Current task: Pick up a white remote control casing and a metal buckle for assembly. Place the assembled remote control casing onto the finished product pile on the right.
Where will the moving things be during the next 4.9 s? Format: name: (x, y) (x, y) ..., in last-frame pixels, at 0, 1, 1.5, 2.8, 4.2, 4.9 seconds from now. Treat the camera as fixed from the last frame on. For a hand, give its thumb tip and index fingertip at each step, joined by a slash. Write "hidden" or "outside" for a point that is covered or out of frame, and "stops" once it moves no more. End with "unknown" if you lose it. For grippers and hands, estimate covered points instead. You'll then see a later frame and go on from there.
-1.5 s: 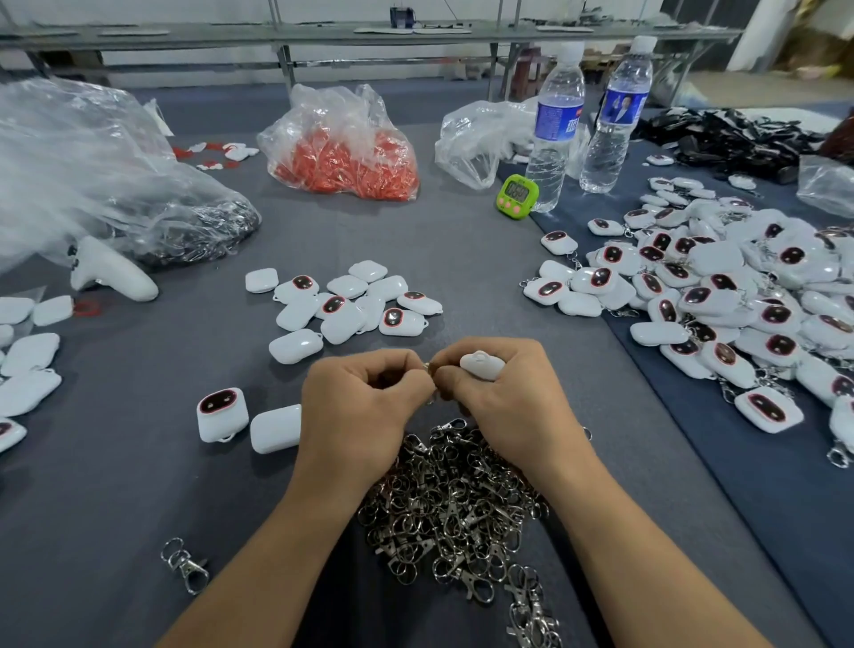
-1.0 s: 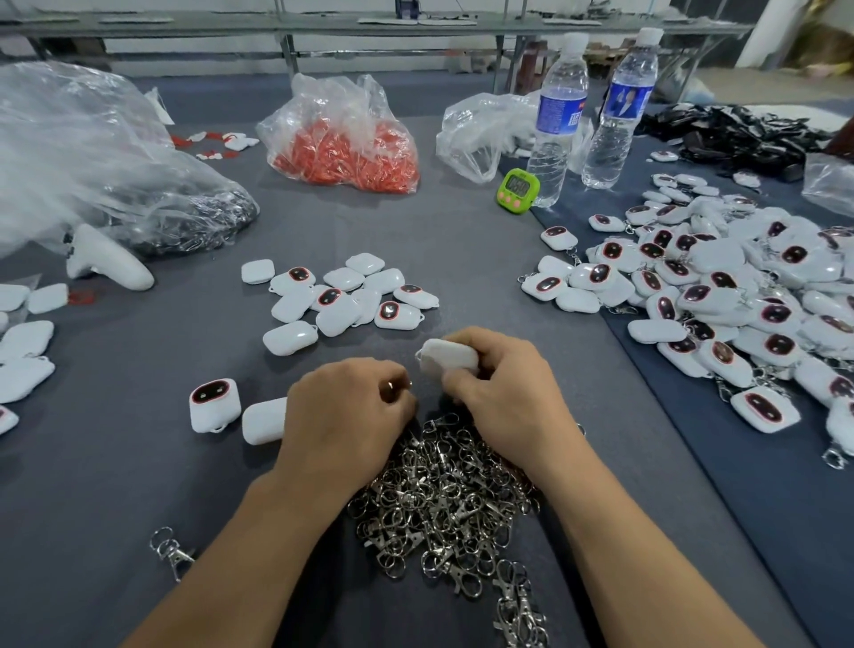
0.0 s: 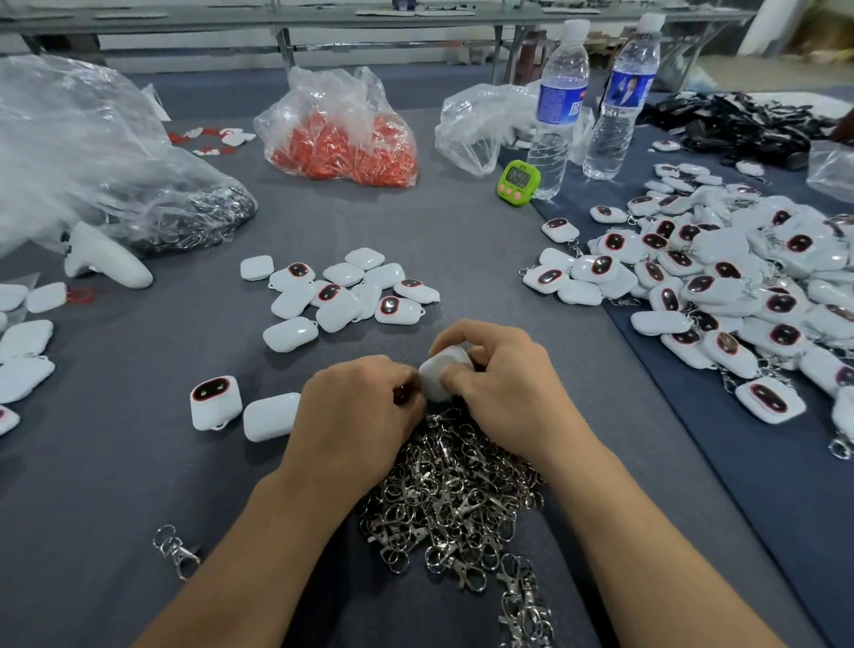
white remote control casing: (444, 371) (453, 356) (452, 358) (458, 342) (453, 340) (493, 314)
metal buckle with ring: (411, 389) (422, 369) (423, 371) (429, 379) (429, 384) (472, 349)
left hand: (425, 394)/(422, 392) (433, 379)/(443, 366) (428, 376)/(420, 400) (435, 353)/(443, 354) (434, 356)/(442, 353) (411, 369)/(406, 338)
right hand: (452, 370)/(431, 356) (458, 356)/(439, 344) (456, 360)/(441, 343) (460, 345)/(442, 326) (461, 333)/(438, 323) (497, 310)/(488, 301)

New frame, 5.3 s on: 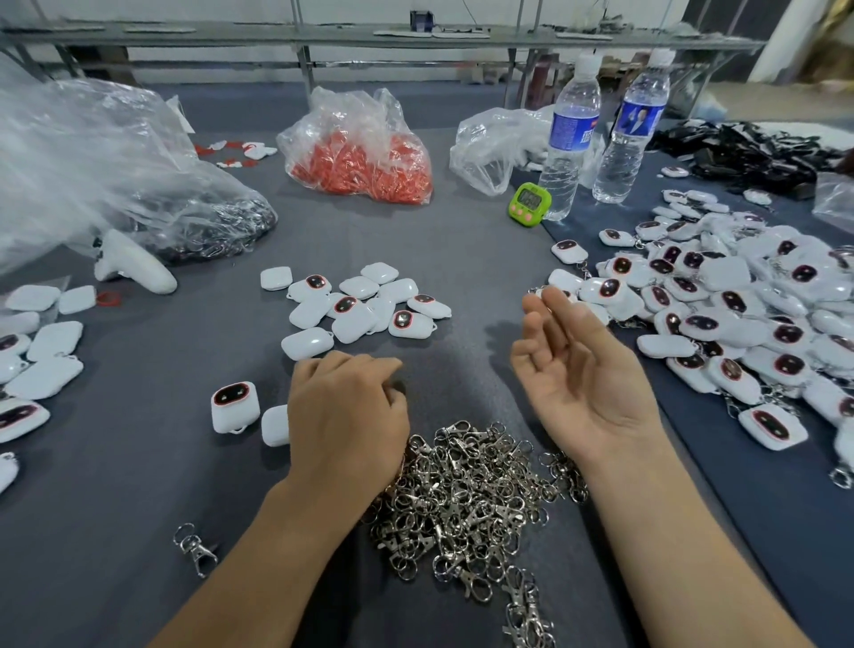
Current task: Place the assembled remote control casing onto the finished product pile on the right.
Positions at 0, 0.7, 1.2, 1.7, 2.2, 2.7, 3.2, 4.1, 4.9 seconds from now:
white remote control casing: (276, 425) (364, 398) (423, 380) (491, 372) (482, 369) (489, 369) (484, 367) (478, 367) (450, 404)
metal buckle with ring: hidden hidden hidden hidden (437, 380) (445, 371) (433, 392) (435, 387) (376, 386)
left hand: (385, 398)/(398, 373) (323, 400)/(373, 378) (418, 375)/(431, 333) (485, 459)/(478, 416) (436, 383)/(443, 367) (443, 383)/(444, 363) (421, 371)/(424, 368) (432, 390)/(439, 378) (387, 385)/(381, 387)
right hand: (557, 305)/(539, 294) (507, 333)/(495, 329) (406, 396)/(395, 355) (480, 396)/(494, 359) (446, 383)/(447, 376) (445, 379)/(442, 378) (441, 371)/(437, 361) (435, 385)/(429, 382) (447, 409)/(398, 400)

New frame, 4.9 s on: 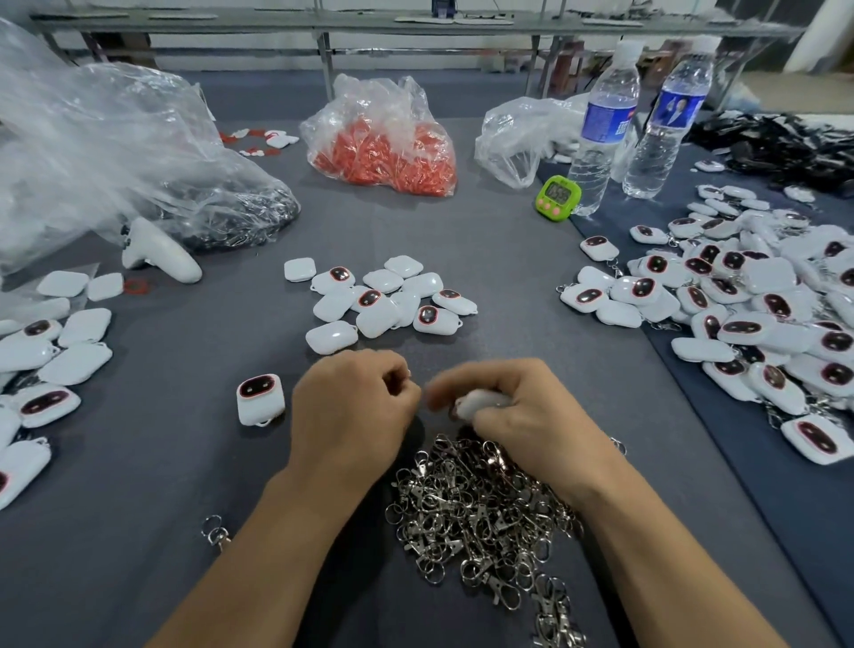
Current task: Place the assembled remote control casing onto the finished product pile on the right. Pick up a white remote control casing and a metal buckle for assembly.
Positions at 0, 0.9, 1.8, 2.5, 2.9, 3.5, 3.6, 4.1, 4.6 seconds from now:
white remote control casing: (480, 405) (466, 377) (481, 373) (488, 365) (478, 378) (487, 368) (485, 372) (488, 363) (475, 376)
metal buckle with ring: (402, 382) (437, 396) (453, 391) (458, 391) (447, 395) (459, 376) (452, 386) (461, 371) (448, 395)
left hand: (412, 382)/(406, 383) (441, 409)/(452, 393) (461, 377)/(466, 378) (469, 378)/(481, 380) (451, 396)/(433, 422) (464, 377)/(466, 399) (458, 385)/(450, 413) (469, 374)/(481, 373) (444, 398)/(426, 425)
right hand: (475, 409)/(426, 399) (464, 383)/(453, 362) (483, 376)/(469, 361) (486, 372)/(474, 353) (474, 381)/(465, 365) (485, 372)/(475, 352) (481, 373)/(470, 357) (486, 366)/(474, 346) (467, 377)/(461, 364)

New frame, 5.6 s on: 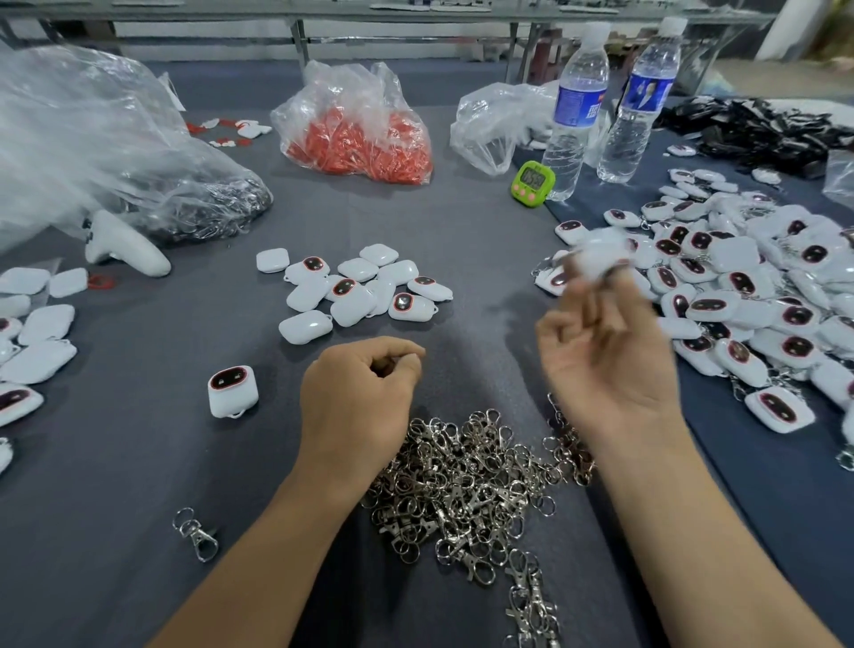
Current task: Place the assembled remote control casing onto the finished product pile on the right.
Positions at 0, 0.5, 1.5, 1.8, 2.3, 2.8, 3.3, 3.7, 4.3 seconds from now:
white remote control casing: (232, 390) (232, 390) (413, 401) (453, 360) (459, 357) (471, 354) (505, 344) (485, 357) (470, 364)
metal buckle with ring: hidden hidden hidden hidden hidden (430, 360) (450, 368) (445, 377) (432, 368)
left hand: (417, 356)/(429, 358) (351, 358)/(326, 311) (337, 363)/(368, 352) (435, 421)/(430, 409) (432, 404)/(439, 395) (416, 352)/(425, 359) (441, 374)/(447, 372) (442, 375)/(450, 359) (421, 366)/(443, 339)
right hand: (584, 272)/(575, 265) (542, 286)/(526, 283) (408, 407)/(404, 379) (431, 358)/(460, 358) (449, 377)/(444, 362) (428, 372)/(424, 358) (453, 361)/(454, 343) (451, 375)/(440, 351) (434, 369)/(432, 374)

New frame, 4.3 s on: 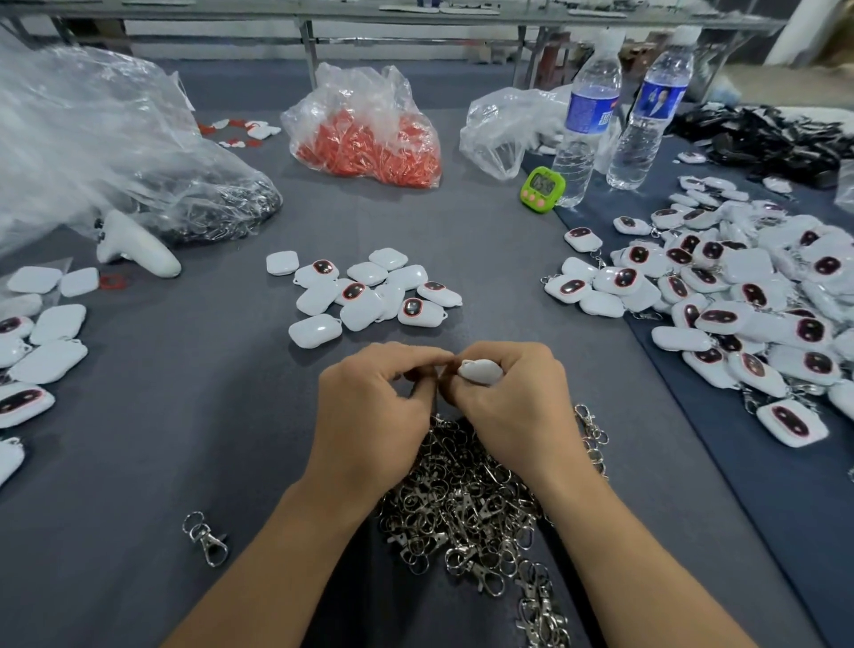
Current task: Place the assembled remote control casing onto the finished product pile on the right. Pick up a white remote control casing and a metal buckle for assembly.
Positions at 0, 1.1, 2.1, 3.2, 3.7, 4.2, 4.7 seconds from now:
white remote control casing: (480, 371) (496, 361) (484, 359) (452, 357) (455, 370) (458, 374) (467, 357)
metal buckle with ring: (442, 375) (453, 376) (389, 345) (422, 379) (427, 388) (432, 390) (441, 365)
left hand: (431, 372)/(454, 347) (452, 379)/(459, 367) (392, 350)/(395, 354) (431, 387)/(430, 378) (431, 391)/(431, 391) (436, 391)/(433, 393) (449, 356)/(448, 351)
right hand: (444, 376)/(442, 382) (453, 375)/(446, 371) (466, 384)/(455, 340) (456, 352)/(448, 341) (459, 363)/(447, 353) (463, 366)/(448, 357) (472, 359)/(458, 343)

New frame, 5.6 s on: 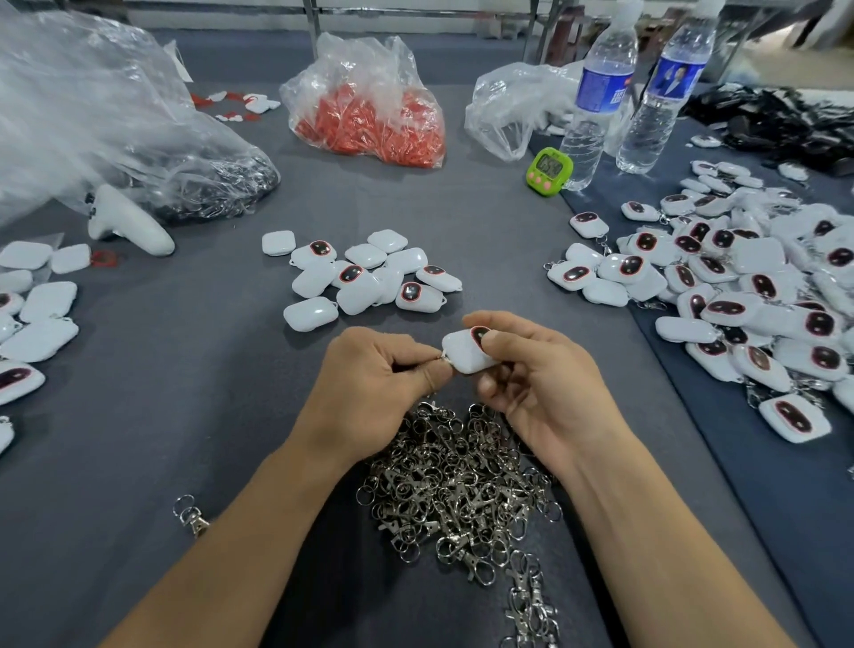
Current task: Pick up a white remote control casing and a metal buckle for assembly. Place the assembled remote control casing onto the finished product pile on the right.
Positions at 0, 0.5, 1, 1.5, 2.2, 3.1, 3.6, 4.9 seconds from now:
white remote control casing: (310, 314) (310, 314) (310, 314) (310, 314) (310, 314) (319, 308) (433, 316) (482, 347)
metal buckle with ring: (434, 375) (443, 375) (431, 356) (439, 350) (430, 334) hidden hidden hidden
left hand: (450, 363)/(458, 365) (453, 357)/(463, 360) (418, 359)/(410, 383) (445, 353)/(437, 381) (430, 325)/(444, 323) (336, 335)/(308, 290) (424, 332)/(433, 294) (429, 357)/(438, 344)
right hand: (472, 344)/(457, 328) (473, 341)/(459, 325) (465, 340)/(455, 318) (468, 335)/(458, 315) (466, 343)/(449, 311) (533, 306)/(529, 273) (449, 343)/(448, 308) (428, 367)/(433, 365)

